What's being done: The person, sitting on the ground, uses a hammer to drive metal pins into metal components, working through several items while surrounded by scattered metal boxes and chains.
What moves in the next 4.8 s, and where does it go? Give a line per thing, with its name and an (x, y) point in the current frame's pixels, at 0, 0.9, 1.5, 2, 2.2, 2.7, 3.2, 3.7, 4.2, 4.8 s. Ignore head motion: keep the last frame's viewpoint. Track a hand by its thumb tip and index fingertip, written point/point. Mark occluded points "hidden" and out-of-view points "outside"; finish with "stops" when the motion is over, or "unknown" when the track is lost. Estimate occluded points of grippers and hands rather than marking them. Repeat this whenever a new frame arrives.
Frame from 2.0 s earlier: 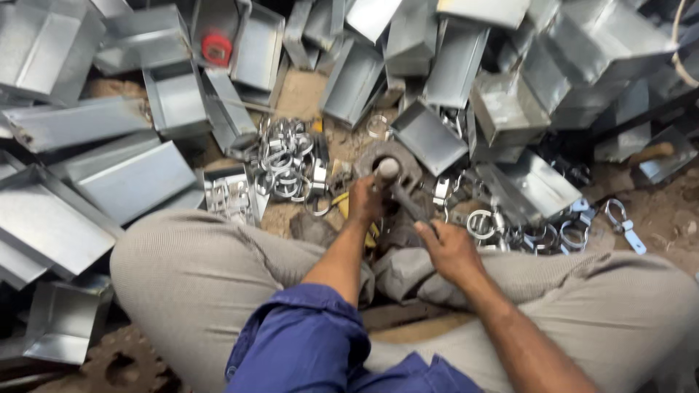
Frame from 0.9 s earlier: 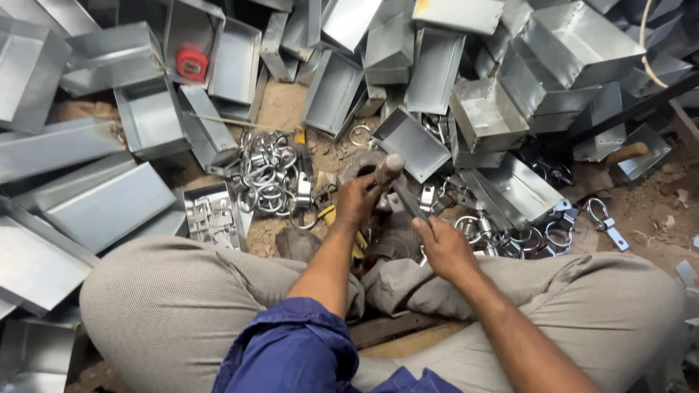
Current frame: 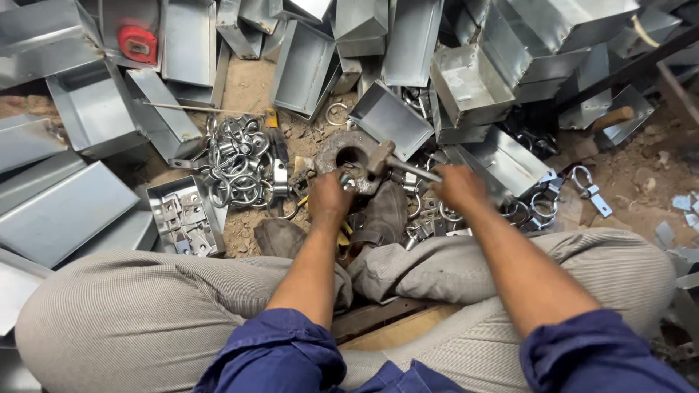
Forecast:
hammer: (406, 167) (409, 178) (403, 184) (403, 184) (403, 184) (403, 184) (403, 184) (403, 184) (400, 178) (406, 135)
steel punch: (347, 182) (267, 142) (144, 198) (161, 163) (167, 160) (168, 165) (171, 159) (181, 159) (308, 132) (303, 147)
left hand: (356, 188)/(345, 176) (268, 166)/(261, 149) (146, 221)/(141, 205) (164, 186)/(148, 177) (175, 181)/(155, 175) (173, 190)/(157, 179) (175, 185)/(157, 171) (187, 186)/(174, 172) (326, 143)/(324, 145) (315, 142)/(312, 142)
right hand: (427, 192)/(434, 184) (435, 224)/(431, 222) (270, 194)/(283, 194) (361, 180)/(366, 176) (358, 222)/(355, 212) (357, 225)/(355, 226) (370, 188)/(374, 188) (362, 188)/(363, 191) (400, 178)/(414, 159) (409, 149)/(417, 179)

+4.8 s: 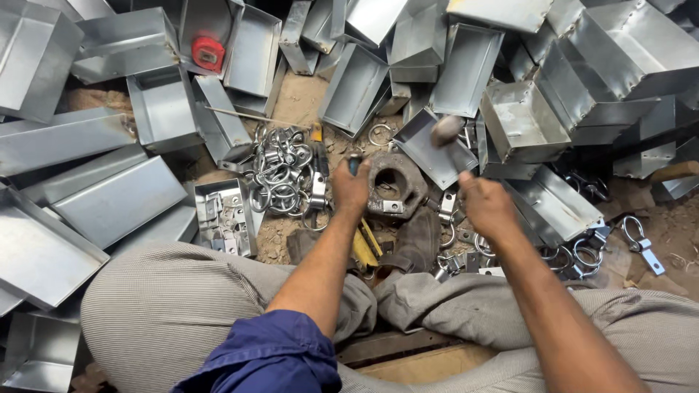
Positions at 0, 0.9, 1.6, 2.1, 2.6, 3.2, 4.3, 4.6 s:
hammer: (461, 167) (494, 187) (509, 204) (498, 200) (494, 198) (491, 197) (503, 171) (496, 178)
steel punch: (354, 166) (377, 206) (398, 167) (411, 158) (415, 166) (414, 164) (422, 170) (429, 171)
left hand: (366, 163)/(362, 162) (380, 224)/(385, 208) (412, 176)/(403, 176) (423, 167)/(423, 161) (424, 178)/(424, 175) (422, 177)/(423, 174) (428, 185)/(432, 172) (432, 188)/(434, 177)
right hand: (461, 180)/(465, 211) (487, 199)/(487, 223) (486, 212)/(489, 235) (476, 207)/(480, 228) (474, 207)/(481, 229) (472, 207)/(479, 228) (505, 181)/(495, 209) (480, 186)/(480, 208)

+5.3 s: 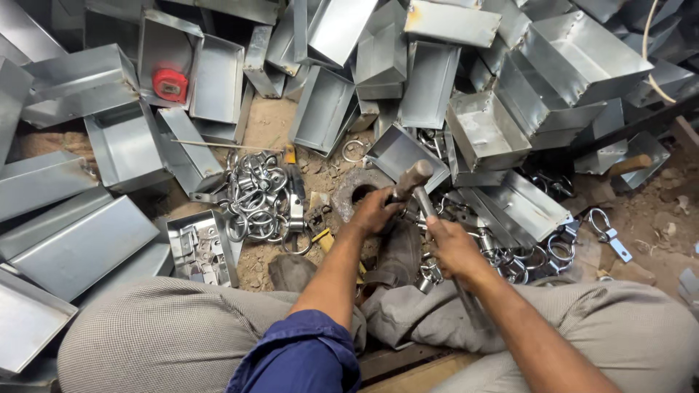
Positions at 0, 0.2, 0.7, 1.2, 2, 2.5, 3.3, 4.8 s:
hammer: (427, 210) (450, 199) (465, 181) (685, 185) (411, 226) (441, 221) (417, 222) (371, 192)
steel punch: (394, 196) (397, 198) (382, 203) (384, 215) (377, 211) (388, 214) (377, 213) (296, 197)
left hand: (405, 208)/(407, 198) (408, 205)/(407, 194) (394, 218)/(391, 204) (392, 222)/(390, 206) (388, 223)/(386, 209) (390, 221)/(389, 208) (387, 221)/(388, 208) (316, 200)/(301, 194)
right hand: (433, 218)/(434, 239) (451, 211)/(449, 232) (457, 208)/(446, 228) (552, 208)/(510, 206) (415, 241)/(418, 241) (438, 237)/(443, 254) (425, 242)/(432, 257) outside

